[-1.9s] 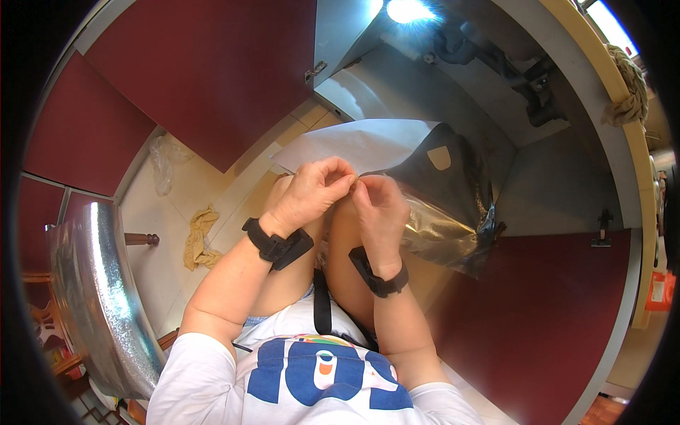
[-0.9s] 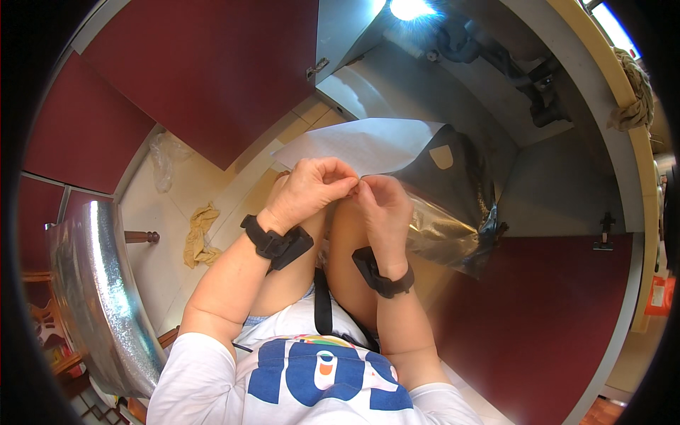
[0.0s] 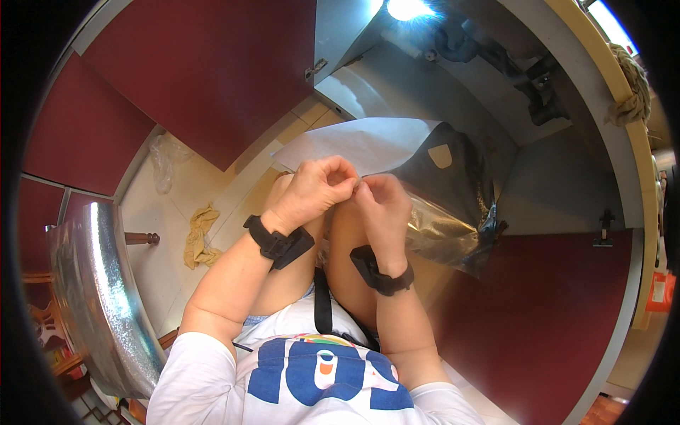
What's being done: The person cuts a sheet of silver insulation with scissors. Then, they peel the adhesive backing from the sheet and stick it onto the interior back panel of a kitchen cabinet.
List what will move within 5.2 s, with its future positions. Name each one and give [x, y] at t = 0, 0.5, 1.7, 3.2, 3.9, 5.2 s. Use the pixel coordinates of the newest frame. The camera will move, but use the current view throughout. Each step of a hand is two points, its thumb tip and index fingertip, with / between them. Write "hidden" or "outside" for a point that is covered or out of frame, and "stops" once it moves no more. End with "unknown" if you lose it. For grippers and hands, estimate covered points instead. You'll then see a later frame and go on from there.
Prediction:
silver insulation sheet with white backing: [410, 173] [410, 172] [412, 171] [372, 194] [365, 191] [382, 186]
left hand: [354, 180]/[353, 178] [351, 176]/[350, 173] [323, 151]/[319, 157] [283, 110]/[281, 126] [282, 127]/[286, 144] [287, 75]/[287, 63]
right hand: [362, 182]/[364, 180] [346, 182]/[348, 180] [358, 162]/[351, 180] [357, 239]/[344, 224] [327, 265]/[319, 270] [292, 287]/[301, 290]

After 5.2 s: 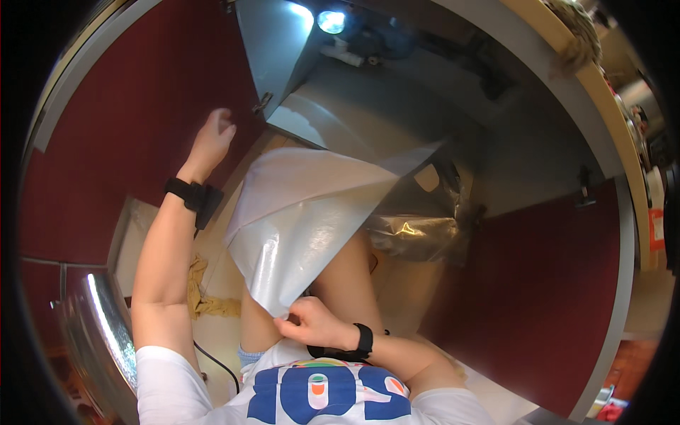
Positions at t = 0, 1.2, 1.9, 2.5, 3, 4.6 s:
silver insulation sheet with white backing: [340, 207] [411, 205] [357, 195] [371, 201] [370, 209] [398, 222]
left hand: [231, 122]/[229, 110] [380, 173]/[367, 171] [318, 128]/[309, 128] [383, 173]/[374, 171] [386, 187]/[373, 181] [435, 180]/[431, 176]
right hand: [278, 319]/[287, 320] [380, 179]/[372, 197] [344, 243]/[339, 253] [307, 252]/[310, 254] [417, 198]/[409, 214] [405, 240]/[407, 241]

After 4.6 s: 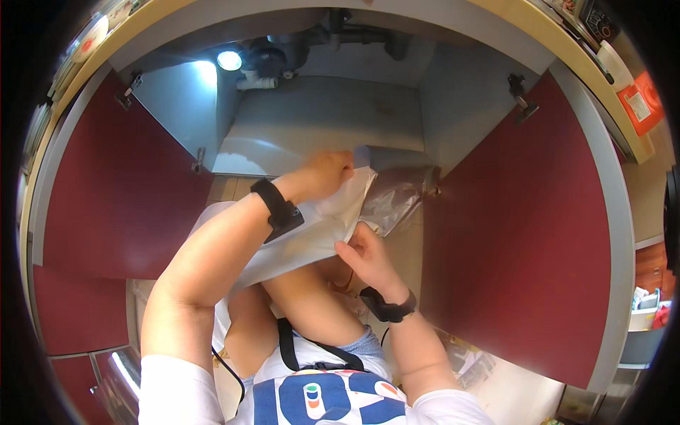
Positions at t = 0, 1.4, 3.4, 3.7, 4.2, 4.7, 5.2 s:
silver insulation sheet with white backing: [324, 223] [301, 247] [334, 248] [330, 249] [326, 235] [334, 250] [336, 253]
left hand: [349, 167]/[346, 165] [361, 190]/[355, 190] [402, 184]/[397, 177] [405, 184]/[394, 179] [367, 179]/[366, 171] [419, 160]/[411, 160] [424, 179]/[441, 156]
right hand: [335, 238]/[341, 237] [390, 187]/[395, 189] [406, 174]/[429, 178] [412, 177]/[426, 184] [423, 196]/[423, 200] [411, 199]/[418, 201] [425, 165]/[440, 172]

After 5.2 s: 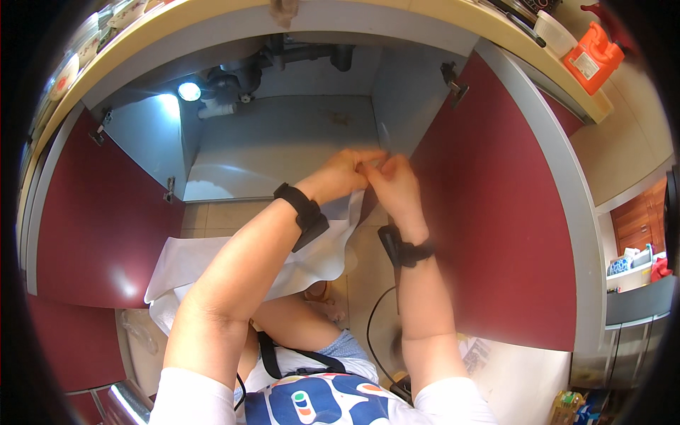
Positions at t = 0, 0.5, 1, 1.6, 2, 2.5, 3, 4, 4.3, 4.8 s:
silver insulation sheet with white backing: [297, 258] [297, 246] [307, 238] [305, 223] [308, 211] [306, 224] [297, 236] [273, 248] [266, 244] [250, 248]
left hand: [371, 177]/[385, 153] [344, 170]/[352, 149] [340, 161]/[335, 156] [309, 162]/[300, 161] [290, 145]/[282, 141] [293, 151]/[290, 150] [301, 154]/[299, 151] [243, 205]/[236, 206] [235, 185]/[229, 186] [195, 207]/[189, 210]
right hand: [368, 163]/[386, 168] [396, 178]/[394, 186] [413, 188]/[412, 193] [420, 192]/[417, 198] [422, 199]/[421, 206] [434, 219]/[415, 204] [438, 242]/[420, 221] [304, 297]/[296, 308] [313, 301]/[306, 310] [307, 296]/[299, 297]

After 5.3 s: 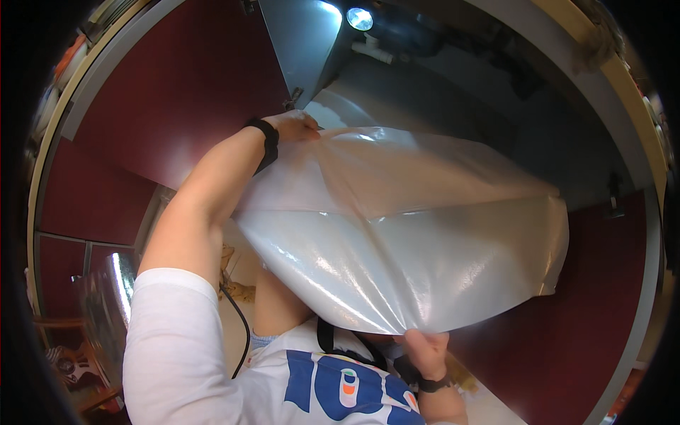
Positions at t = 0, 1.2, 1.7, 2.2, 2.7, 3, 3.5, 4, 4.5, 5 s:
silver insulation sheet with white backing: [388, 221] [370, 244] [397, 256] [410, 274] [399, 250] [415, 265] [360, 274] [295, 253] [282, 252] [329, 190]
left hand: [317, 133]/[312, 132] [372, 140]/[365, 117] [419, 191]/[394, 181] [399, 184]/[396, 180] [396, 153]/[395, 143] [429, 166]/[436, 149] [158, 277]/[158, 253] [212, 297]/[177, 288] [219, 303]/[220, 298] [127, 240]/[127, 231]
right hand: [410, 328]/[403, 319] [375, 344]/[373, 328] [332, 343]/[328, 337] [338, 351]/[328, 352] [335, 355]/[338, 358] [344, 352]/[337, 343] [415, 300]/[416, 290] [477, 214]/[458, 202] [486, 146]/[470, 152] [483, 164]/[457, 164]

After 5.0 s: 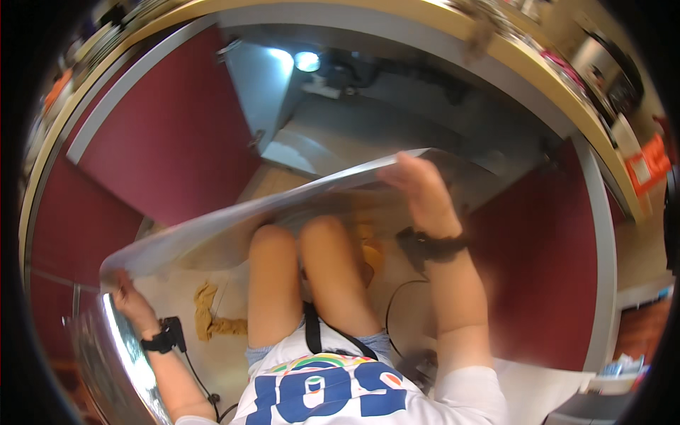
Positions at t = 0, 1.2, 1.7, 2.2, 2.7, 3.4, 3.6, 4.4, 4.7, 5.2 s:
silver insulation sheet with white backing: [297, 202] [298, 278] [305, 274] [300, 259] [311, 261] [312, 268] [315, 270] [318, 275] [320, 275] [325, 273]
left hand: [121, 271]/[120, 265] [112, 265]/[105, 252] [114, 260]/[107, 249] [118, 270]/[120, 265] [112, 270]/[118, 262] [116, 259]/[117, 253] stops
right hand: [407, 154]/[389, 160] [424, 330]/[419, 325] [394, 276]/[386, 277] [436, 256]/[430, 250] [455, 269]/[447, 264] [462, 283]/[459, 278] [467, 284]/[463, 279] [477, 298]/[473, 292] [479, 305]/[475, 298] [485, 310]/[484, 302]

